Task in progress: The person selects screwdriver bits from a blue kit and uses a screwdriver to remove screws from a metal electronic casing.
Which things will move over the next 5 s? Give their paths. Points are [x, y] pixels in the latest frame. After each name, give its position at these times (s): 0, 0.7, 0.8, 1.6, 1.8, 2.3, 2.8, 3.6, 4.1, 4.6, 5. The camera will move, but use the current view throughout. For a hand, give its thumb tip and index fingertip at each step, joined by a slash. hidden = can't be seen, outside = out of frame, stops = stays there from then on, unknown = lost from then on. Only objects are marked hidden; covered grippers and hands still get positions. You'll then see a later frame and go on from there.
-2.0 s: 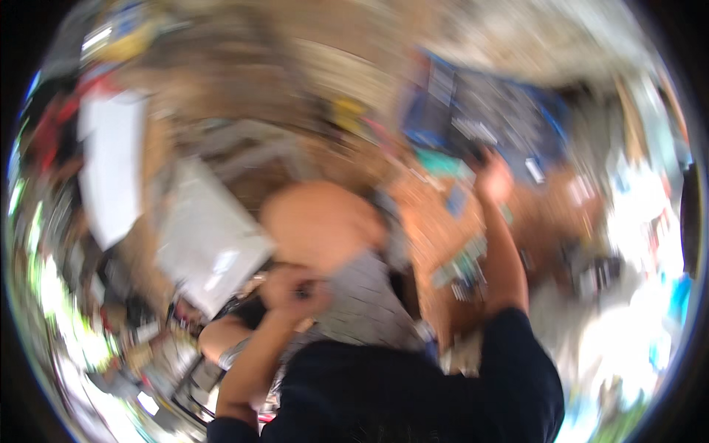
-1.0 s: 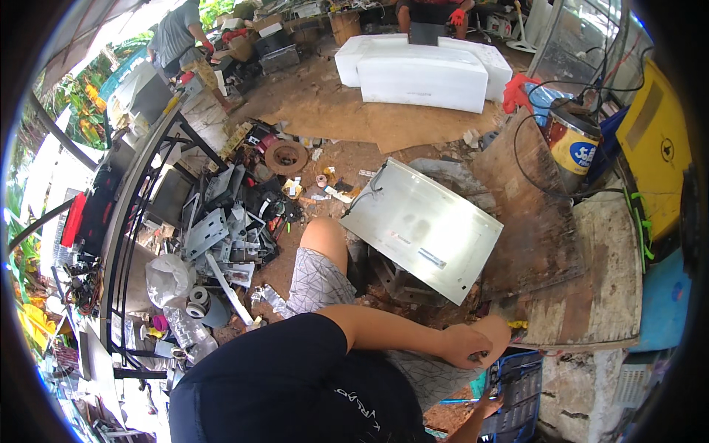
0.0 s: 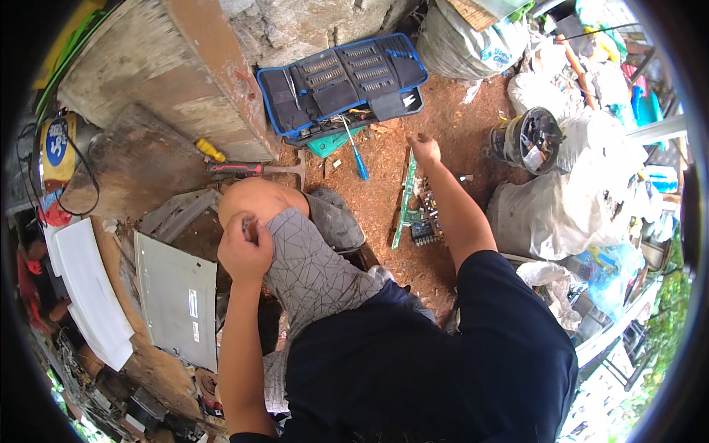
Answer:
black bit driver handle: [249, 228] [233, 248] [230, 252] [222, 259] stops
left hand: [261, 224]/[252, 216] [241, 238]/[234, 231] [239, 241]/[232, 236] [233, 244]/[225, 242] [233, 244]/[226, 241] [232, 246]/[225, 242] [232, 244]/[222, 240] stops
right hand: [406, 136]/[419, 136] [357, 94]/[365, 95] [370, 89]/[378, 90] [381, 78]/[392, 70] [393, 77]/[412, 67] [419, 84]/[427, 79] [416, 114]/[430, 111] [384, 72]/[389, 66] [378, 68]/[383, 60] [381, 64]/[388, 64] [380, 65]/[381, 64]

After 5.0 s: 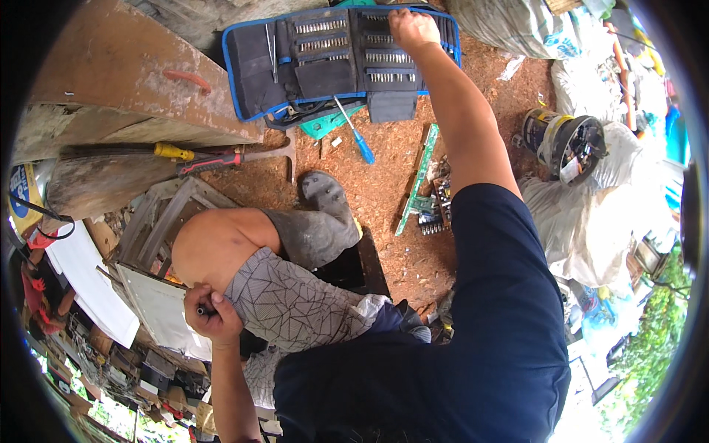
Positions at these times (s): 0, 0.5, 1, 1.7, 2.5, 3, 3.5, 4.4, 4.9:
black bit driver handle: [205, 310] [204, 309] [205, 310] [204, 310] [205, 310] [205, 310] [205, 310] [151, 309] [175, 316]
blue-handled screwdriver: [361, 143] [361, 143] [361, 143] [361, 143] [361, 143] [361, 143] [361, 143] [348, 156] [349, 144]
right hand: [398, 21]/[399, 20] [400, 24]/[408, 20] [399, 26]/[402, 21] [393, 30]/[398, 27] [399, 29]/[404, 16] [394, 28]/[392, 17] [394, 24]/[401, 8] [351, 158]/[352, 153] [351, 150]/[358, 146]

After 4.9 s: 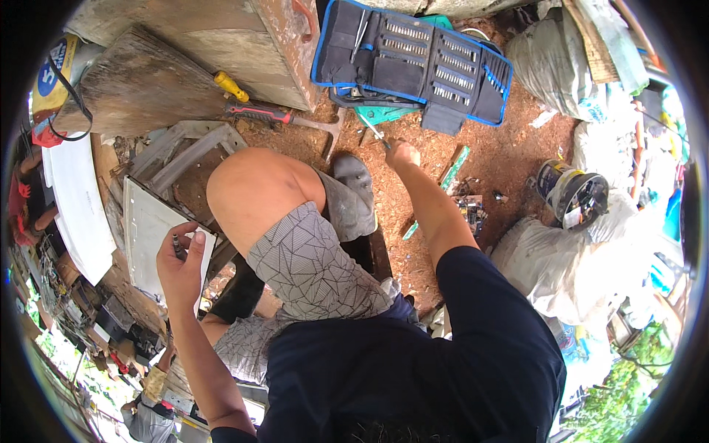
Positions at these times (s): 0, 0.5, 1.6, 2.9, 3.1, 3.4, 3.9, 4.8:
black and blue screwdriver bit kit: [429, 64] [429, 64] [402, 76] [257, 335] [271, 303] [272, 297] [278, 289] [255, 315]
black bit driver handle: [181, 248] [167, 216] [326, 77] [247, 408] [262, 384] [260, 385] [255, 377] [198, 303]
blue-handled screwdriver: [384, 142] hidden [378, 168] hidden hidden hidden hidden hidden
left hand: [200, 232]/[195, 228] [189, 194]/[188, 190] [333, 90]/[318, 88] [248, 399]/[247, 395] [261, 377]/[260, 370] [258, 378]/[256, 373] [259, 369]/[256, 365] [216, 317]/[210, 292]
right hand: [385, 147]/[392, 146] [347, 85]/[369, 69] [469, 86]/[501, 95] [344, 271]/[340, 259] [336, 237]/[332, 223] [344, 228]/[327, 183] [211, 306]/[189, 290] [206, 313]/[188, 301]

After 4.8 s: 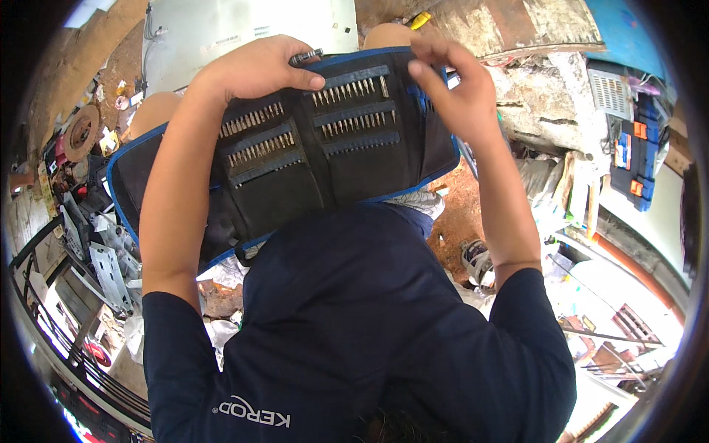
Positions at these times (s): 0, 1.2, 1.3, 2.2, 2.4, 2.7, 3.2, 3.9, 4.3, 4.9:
black bit driver handle: [304, 58] [300, 58] [300, 59] [301, 59] [301, 59] [302, 60] [304, 59] [297, 59] [317, 75] [321, 76]
left hand: [321, 85]/[314, 69] [319, 79]/[305, 72] [319, 78]/[305, 72] [315, 79]/[306, 68] [317, 79]/[308, 67] [320, 77]/[307, 71] [318, 77]/[308, 68] [308, 78]/[302, 67] [322, 123]/[313, 81] [325, 122]/[321, 81]
right hand: [411, 67]/[413, 45] [403, 120]/[406, 100] [403, 121]/[406, 100] [387, 149]/[388, 121] [384, 147]/[384, 121] [376, 139]/[375, 117] [348, 130]/[346, 111] [343, 125]/[341, 111] [344, 118]/[339, 110] [351, 120]/[343, 110]

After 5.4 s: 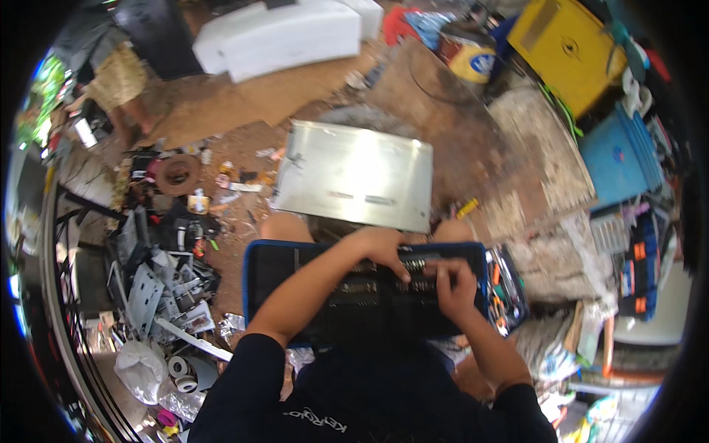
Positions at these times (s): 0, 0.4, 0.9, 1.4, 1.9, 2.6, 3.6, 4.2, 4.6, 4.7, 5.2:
black and blue screwdriver bit kit: [384, 293] [388, 286] [386, 277] stops
small metal screwdriver bit: [428, 265] [464, 166] [440, 149] [437, 151] [436, 150] [435, 150] [438, 151] [467, 187] [468, 189] [467, 189] [469, 200]
left hand: [404, 284]/[402, 253] [411, 279]/[400, 251] [408, 271]/[394, 248] [409, 270]/[394, 248] [408, 269]/[393, 248] [408, 269]/[393, 249] [404, 260]/[395, 247] [393, 274]/[395, 245] stops
right hand: [442, 269]/[440, 271] [461, 169]/[457, 171] [440, 149]/[439, 146] [440, 148]/[442, 146] [439, 149]/[442, 148] [436, 149]/[441, 149] [443, 154]/[444, 152] [467, 192]/[470, 190] [470, 192]/[470, 191] [469, 192]/[470, 191] [472, 203]/[470, 200]

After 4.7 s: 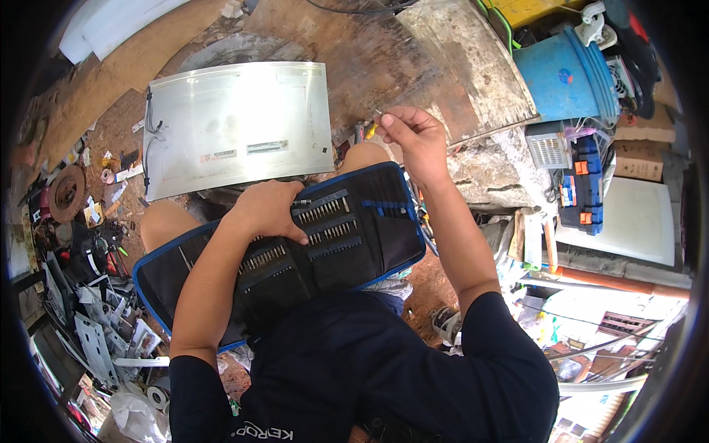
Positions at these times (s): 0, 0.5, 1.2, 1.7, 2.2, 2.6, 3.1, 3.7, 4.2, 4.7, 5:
small metal screwdriver bit: [379, 113] [384, 127] [378, 129] [345, 230] [326, 235] [324, 234] hidden hidden hidden hidden hidden
left hand: [301, 240]/[294, 199] [300, 242]/[297, 194] [302, 239]/[302, 189] [301, 247]/[304, 183] [298, 234]/[300, 188] [297, 233]/[300, 186] [296, 233]/[306, 182] [295, 230]/[304, 184] [301, 228]/[300, 185] [297, 224]/[296, 187] [297, 223]/[296, 188]
right hand: [382, 118]/[383, 115] [388, 131]/[385, 127] [381, 135]/[376, 124] [353, 236]/[353, 230] [333, 239]/[332, 236] [332, 238]/[330, 235] [327, 235]/[330, 233] [324, 231]/[324, 226] [388, 206]/[393, 185] stops

